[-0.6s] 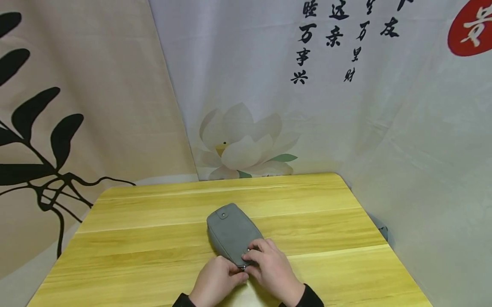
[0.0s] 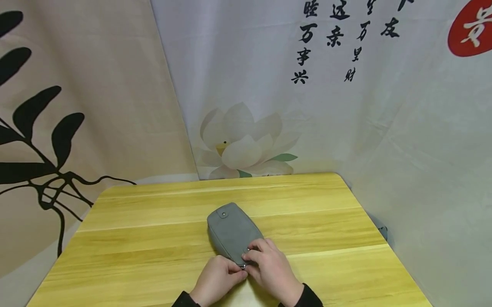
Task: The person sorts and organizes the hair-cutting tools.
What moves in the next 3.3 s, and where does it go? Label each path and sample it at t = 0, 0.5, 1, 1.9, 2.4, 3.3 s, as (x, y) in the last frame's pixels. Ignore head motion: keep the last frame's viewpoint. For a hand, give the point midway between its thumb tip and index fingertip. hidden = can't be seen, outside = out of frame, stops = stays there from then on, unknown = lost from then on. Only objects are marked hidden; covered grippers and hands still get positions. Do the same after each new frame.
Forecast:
left hand: (244, 277) (236, 278) (231, 276) (223, 258) (222, 251) (217, 252)

